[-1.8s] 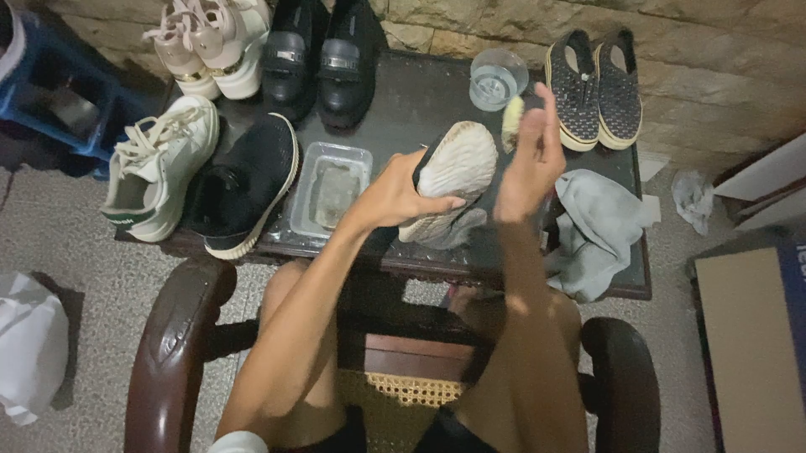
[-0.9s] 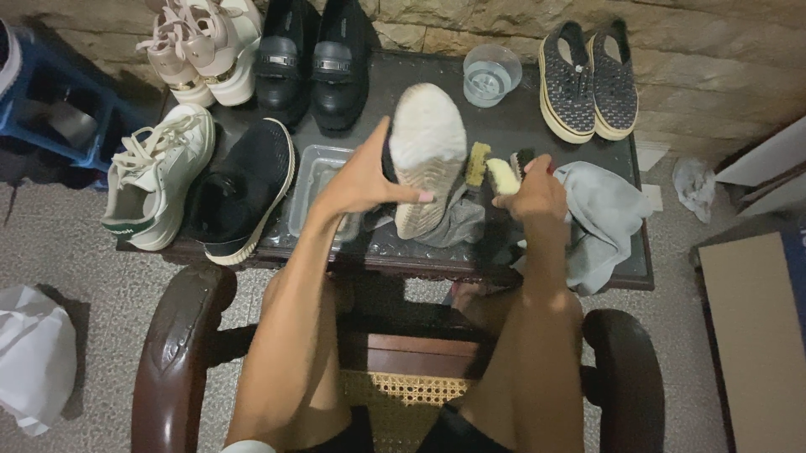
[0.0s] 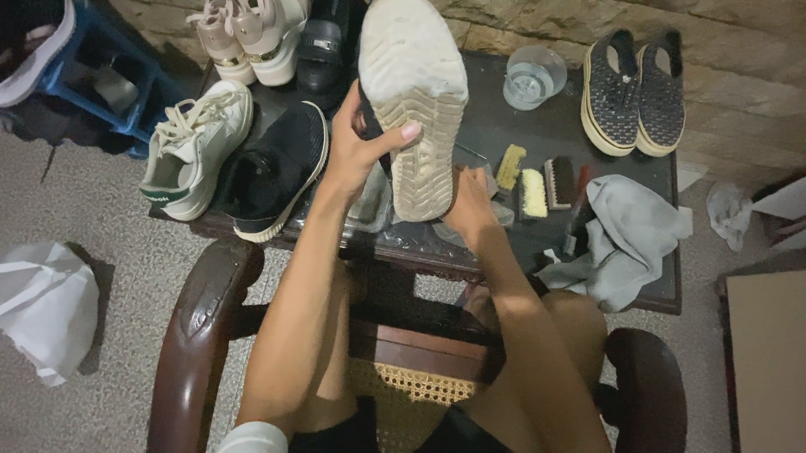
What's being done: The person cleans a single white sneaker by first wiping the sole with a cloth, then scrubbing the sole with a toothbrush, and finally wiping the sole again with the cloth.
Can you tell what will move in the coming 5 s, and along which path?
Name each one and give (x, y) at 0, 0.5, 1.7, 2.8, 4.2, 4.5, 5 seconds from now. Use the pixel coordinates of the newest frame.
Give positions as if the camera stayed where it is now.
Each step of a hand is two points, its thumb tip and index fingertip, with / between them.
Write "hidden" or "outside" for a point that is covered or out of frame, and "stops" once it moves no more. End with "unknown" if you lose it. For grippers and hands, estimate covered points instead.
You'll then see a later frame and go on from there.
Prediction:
black sneaker with white ribbed sole: (414, 107) (403, 101) (462, 122) (484, 169) (489, 125) (490, 120) (487, 136)
dark gray cloth: (472, 216) (488, 196) (581, 127) (553, 165) hidden (614, 165) (585, 140)
left hand: (417, 129)/(393, 75) (407, 121)/(383, 69) (465, 154)/(440, 93) (468, 189)/(505, 171) (489, 183)/(482, 151) (487, 182)/(478, 138) (491, 168)/(474, 111)
right hand: (442, 198)/(440, 188) (524, 147)/(524, 144) (599, 170)/(630, 144) (536, 152)/(555, 132) (504, 147)/(514, 138) (513, 149)/(590, 140) (595, 156)/(631, 153)

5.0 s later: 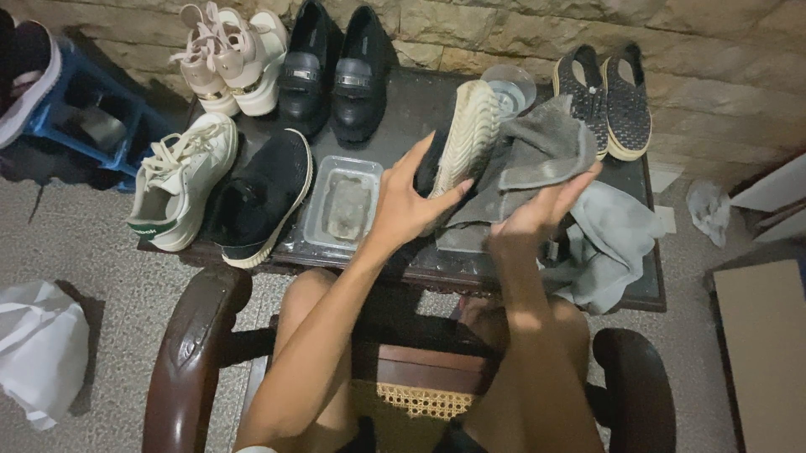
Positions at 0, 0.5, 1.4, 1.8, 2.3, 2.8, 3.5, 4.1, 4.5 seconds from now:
black sneaker with white ribbed sole: (457, 154) (485, 144) (467, 176) (462, 198) (455, 176) stops
dark gray cloth: (535, 154) (460, 177) (526, 166) (515, 163) (520, 181) (486, 186) (484, 197) (499, 195) (486, 194)
left hand: (463, 183)/(442, 131) (462, 210)/(446, 185) (461, 205)/(461, 168) (467, 221)/(472, 189) (454, 215)/(450, 164) (452, 210)/(441, 148) (453, 210)/(441, 148) (454, 213)/(442, 151) (451, 214)/(442, 166)
right hand: (562, 166)/(597, 162) (463, 173)/(505, 137) (554, 152)/(559, 110) (519, 157)/(516, 139) (560, 157)/(542, 133) (495, 161)/(492, 185) (488, 169)/(518, 116) (501, 166)/(514, 138) (494, 160)/(502, 140)

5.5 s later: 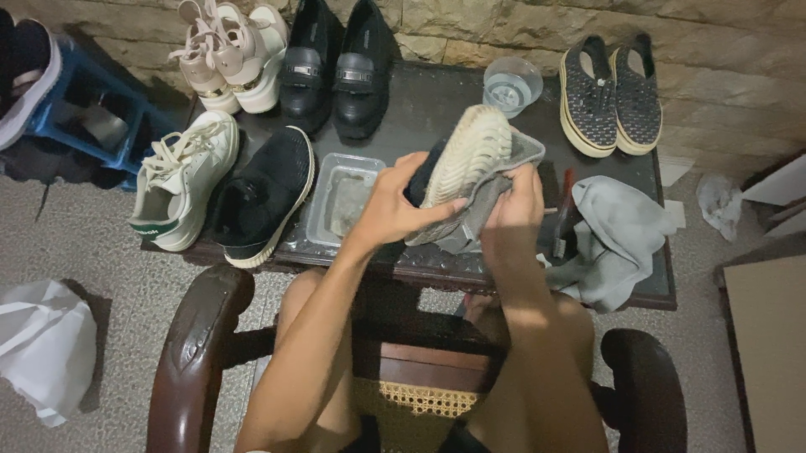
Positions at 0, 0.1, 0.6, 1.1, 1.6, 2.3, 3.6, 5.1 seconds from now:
black sneaker with white ribbed sole: (460, 169) (452, 166) (437, 178) (423, 199) (425, 173) (432, 166) (361, 183) (277, 176)
dark gray cloth: (491, 189) (491, 183) (470, 199) hidden (481, 218) (459, 234) (442, 227) (442, 227)
red and clear toothbrush: (567, 193) (567, 193) (567, 193) (567, 193) (567, 193) (567, 193) (512, 154) (377, 188)
left hand: (458, 206)/(446, 168) (453, 202)/(442, 160) (445, 195)/(436, 153) (434, 211)/(440, 181) (427, 190)/(417, 150) (433, 178)/(416, 139) (361, 170)/(337, 160) (217, 129)/(233, 103)
right hand: (509, 173)/(509, 151) (513, 156)/(510, 136) (477, 154)/(500, 133) (473, 162)/(476, 172) (500, 164)/(506, 154) (463, 210)/(472, 210) (507, 179)/(529, 152) (382, 187)/(376, 189)

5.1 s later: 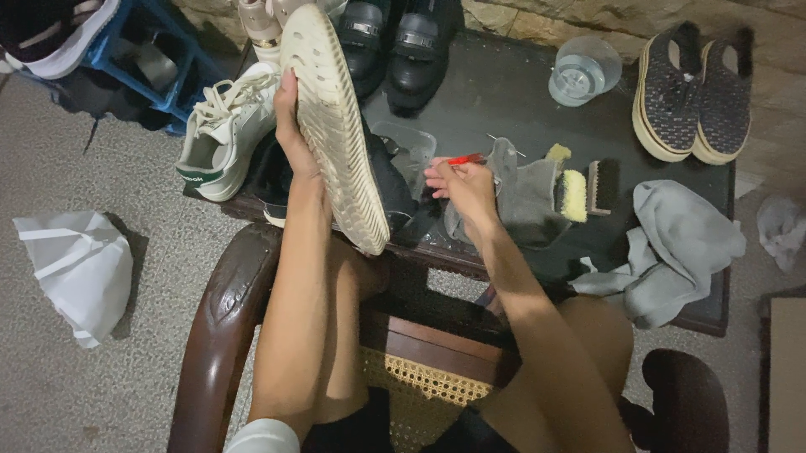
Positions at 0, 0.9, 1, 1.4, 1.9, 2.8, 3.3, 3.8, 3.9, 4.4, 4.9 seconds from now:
black sneaker with white ribbed sole: (340, 136) (336, 143) (335, 139) (356, 132) (370, 133) (363, 130) (372, 132) (486, 138) (495, 146) (491, 147) (496, 152)
red and clear toothbrush: (451, 162) (453, 162) (462, 158) (473, 158) (493, 158) (476, 161) (495, 150) (612, 134) (614, 135) (611, 139) (603, 139)
left hand: (288, 78)/(305, 51) (267, 81)/(316, 90) (267, 85)/(324, 93) (300, 78)/(319, 57) (317, 78)/(336, 56) (305, 79)/(322, 56) (319, 75)/(342, 58) (503, 158)/(463, 99) (505, 162)/(473, 111) (511, 151)/(481, 88) (515, 157)/(489, 105)
right hand: (439, 163)/(431, 163) (437, 159)/(435, 162) (445, 155)/(440, 157) (466, 154)/(458, 160) (485, 148)/(474, 157) (465, 151)/(453, 156) (481, 136)/(468, 143) (646, 133)/(616, 126) (643, 130)/(613, 126) (622, 144)/(603, 138) (614, 140)/(592, 136)

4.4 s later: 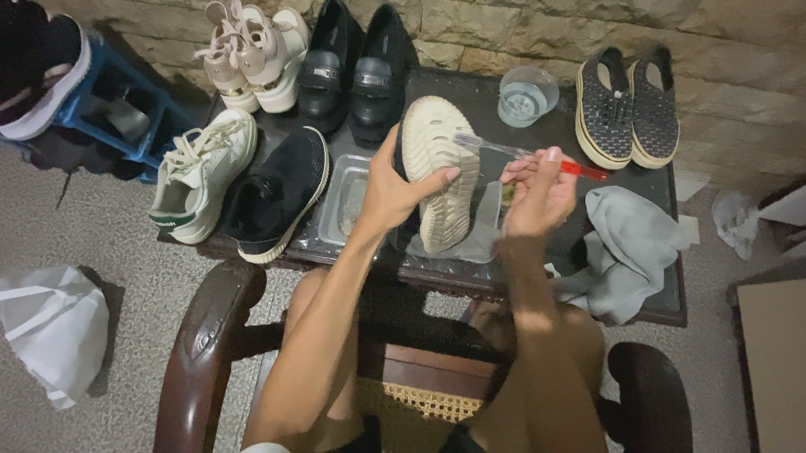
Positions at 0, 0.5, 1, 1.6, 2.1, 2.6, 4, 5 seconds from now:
black sneaker with white ribbed sole: (438, 170) (444, 175) (450, 178) (435, 174) (439, 172) (444, 179) (453, 186) (460, 187)
red and clear toothbrush: (529, 156) (522, 156) (516, 162) (516, 158) (501, 160) (503, 166) (510, 173) (503, 175)
left hand: (455, 172)/(424, 120) (460, 178)/(433, 134) (466, 178)/(438, 132) (453, 184)/(421, 113) (455, 182)/(428, 125) (455, 193)/(432, 128) (471, 207)/(428, 131) (467, 204)/(447, 147)
right hand: (552, 158)/(538, 154) (545, 156)/(528, 153) (534, 161)/(522, 157) (537, 162)/(529, 159) (507, 161)/(521, 168) (518, 169)/(511, 172) (522, 167)/(524, 180) (519, 168)/(523, 179)

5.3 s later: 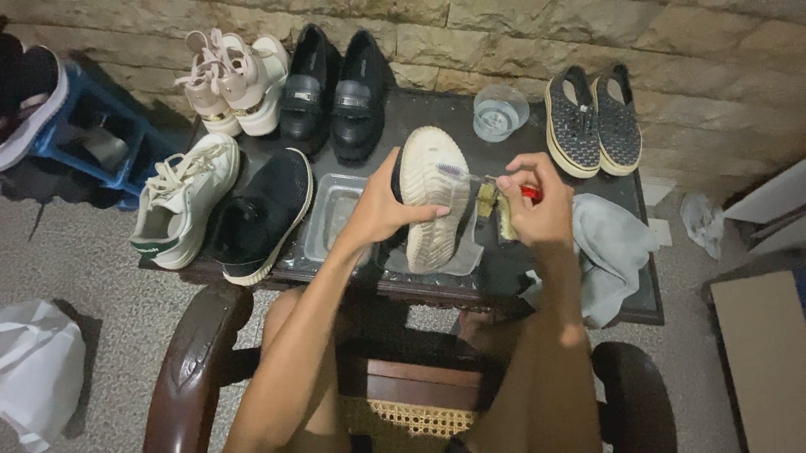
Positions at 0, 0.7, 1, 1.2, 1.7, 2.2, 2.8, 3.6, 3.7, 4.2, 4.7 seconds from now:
black sneaker with white ribbed sole: (432, 196) (435, 201) (440, 201) (439, 199) (438, 202) (433, 200) (430, 197) (428, 199) (415, 194) stops
red and clear toothbrush: (494, 182) (480, 186) (476, 185) (477, 186) (486, 182) (488, 177) (473, 193) (469, 192) (486, 188) stops
left hand: (443, 208)/(423, 159) (449, 219)/(430, 165) (451, 221)/(433, 169) (449, 216)/(431, 166) (447, 217)/(430, 170) (442, 219)/(425, 163) (448, 210)/(404, 143) (440, 216)/(415, 160) (431, 205)/(403, 150) (433, 207)/(404, 148) (437, 206)/(390, 137)
right hand: (503, 176)/(508, 171) (482, 184)/(482, 181) (480, 185)/(482, 184) (483, 185)/(484, 186) (490, 185)/(494, 179) (495, 181)/(499, 179) (475, 197)/(484, 201) (468, 187)/(476, 190) (489, 186)/(498, 188) stops

